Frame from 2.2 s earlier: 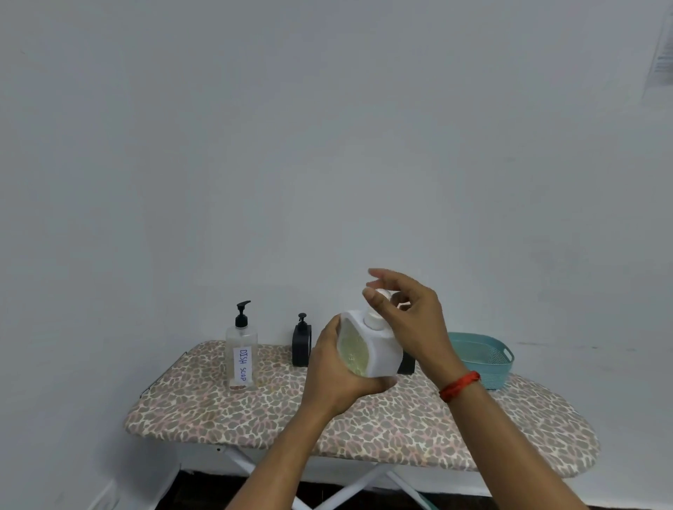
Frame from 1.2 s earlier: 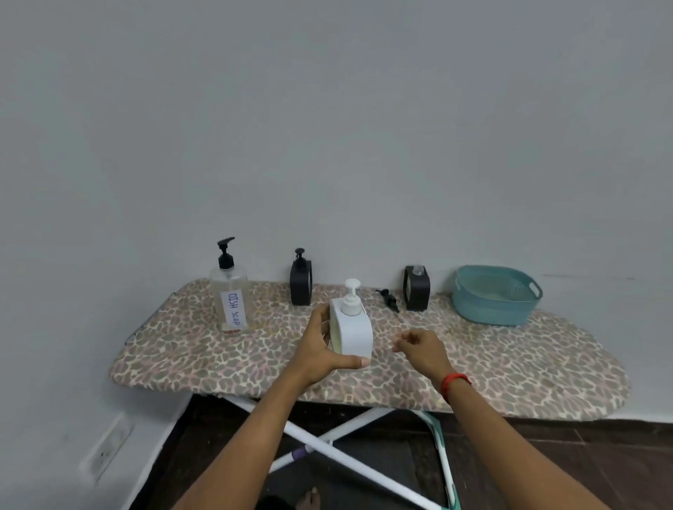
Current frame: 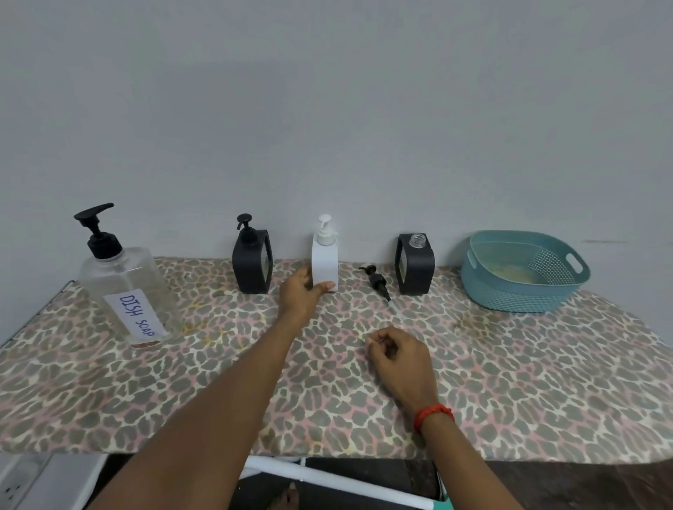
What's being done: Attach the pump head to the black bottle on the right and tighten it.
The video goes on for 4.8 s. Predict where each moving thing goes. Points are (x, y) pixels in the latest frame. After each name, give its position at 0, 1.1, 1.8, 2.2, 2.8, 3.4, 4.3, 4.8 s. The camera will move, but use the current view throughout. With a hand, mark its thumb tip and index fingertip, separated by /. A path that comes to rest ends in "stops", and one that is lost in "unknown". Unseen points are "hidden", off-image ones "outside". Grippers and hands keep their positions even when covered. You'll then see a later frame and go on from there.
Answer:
small black bottle: (414, 264) (418, 263) (331, 324) (333, 328) (340, 339) (386, 332) (439, 335) (446, 321)
black pump head: (376, 281) (376, 281) (376, 281) (369, 272) (371, 217) (548, 86) hidden hidden
left hand: (331, 287)/(315, 268) (330, 340)/(304, 310) (344, 367)/(304, 299) (347, 367)/(307, 301) (364, 397)/(314, 317) outside/(366, 334) unknown
right hand: (372, 341)/(369, 345) (406, 272)/(417, 276) (313, 346)/(329, 329) (364, 280)/(379, 284) (363, 233)/(369, 216) unknown

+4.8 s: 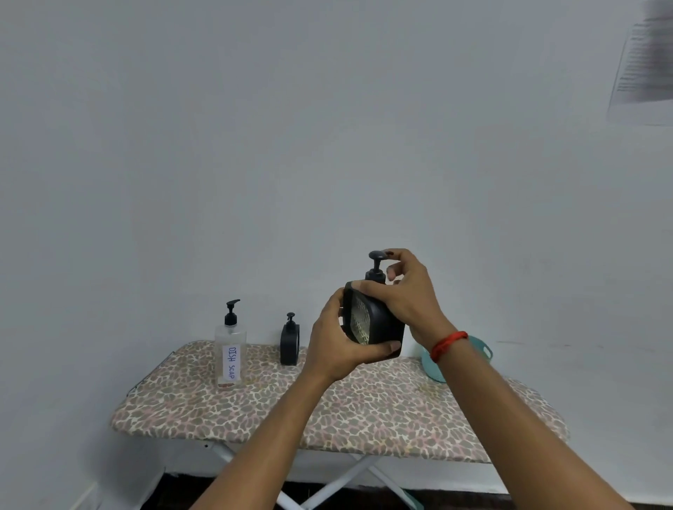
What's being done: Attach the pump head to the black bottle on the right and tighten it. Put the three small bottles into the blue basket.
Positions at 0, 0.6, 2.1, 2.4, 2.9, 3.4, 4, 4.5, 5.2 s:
white pump bottle: (335, 341) (335, 341) (335, 341) (335, 341) (335, 341) (335, 341) (335, 341) (334, 343) (413, 306)
small black bottle: (373, 319) (376, 326) (380, 359) (410, 329) (443, 327) (434, 346) stops
black pump head: (375, 269) (383, 280) (389, 329) (421, 302) (448, 308) (438, 334) stops
left hand: (399, 341)/(363, 285) (401, 356)/(370, 296) (405, 386)/(374, 338) (402, 392)/(366, 361) (383, 399)/(362, 378) (383, 398)/(363, 379) (380, 399)/(363, 379) (331, 390)/(314, 371) (402, 405)/(382, 380)
right hand: (354, 280)/(374, 254) (366, 293)/(389, 266) (376, 346)/(389, 349) (407, 314)/(418, 314) (436, 318)/(447, 321) (427, 342)/(439, 346) (360, 326)/(370, 326) (321, 337)/(335, 338) (406, 304)/(415, 305)

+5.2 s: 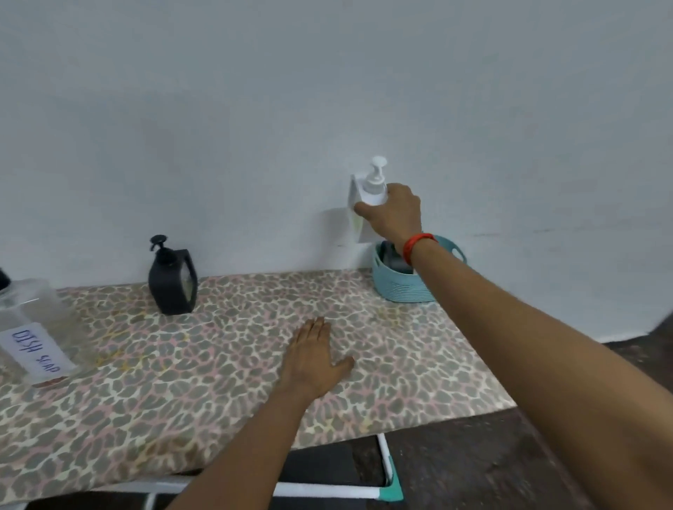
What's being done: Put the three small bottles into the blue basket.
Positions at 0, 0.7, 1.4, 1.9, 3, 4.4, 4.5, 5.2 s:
white pump bottle: (367, 207) (425, 253) (419, 255) stops
small black bottle: (172, 281) (172, 281) (172, 281) (172, 281) (182, 281) (441, 247) (438, 251) (443, 254)
left hand: (353, 352)/(324, 315) (386, 346)/(359, 313) (386, 346)/(360, 314) (386, 349)/(359, 315) (202, 361)/(171, 332) (373, 350)/(345, 317) (374, 349)/(346, 316) (421, 271)/(397, 246)
right hand: (356, 205)/(370, 204) (412, 251)/(424, 252) (406, 270)/(414, 259) (422, 254)/(435, 247) (163, 276)/(186, 273) (433, 252)/(444, 254) (430, 255)/(442, 256) (429, 259)/(452, 262)

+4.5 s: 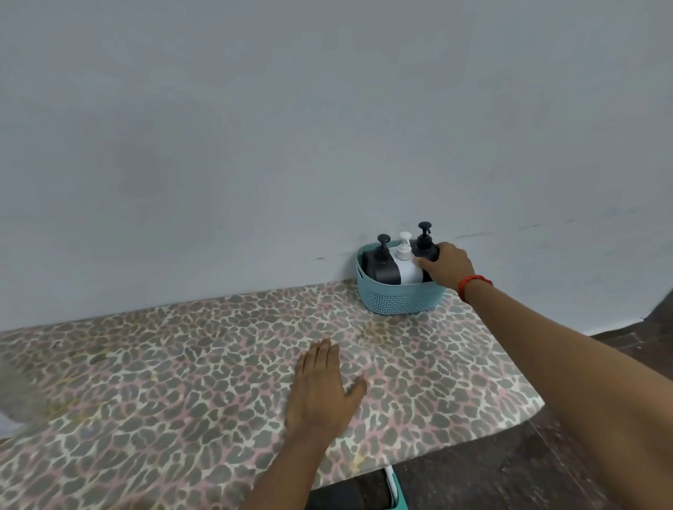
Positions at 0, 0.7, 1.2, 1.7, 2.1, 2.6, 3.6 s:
clear dish soap bottle: (16, 400) (16, 400) (16, 400) (16, 400) (16, 400) (16, 400) (258, 295)
left hand: (362, 371)/(331, 336) (408, 280)/(381, 254) (403, 280)/(381, 254) (407, 280)/(377, 251) (296, 328)/(284, 310) (21, 491)/outside (247, 340)/(237, 321)
right hand: (417, 261)/(430, 262) (416, 265)/(441, 267) (415, 267)/(442, 258) (418, 265)/(443, 257) (357, 312)/(363, 299) (106, 440)/(125, 382) (273, 330)/(264, 303)

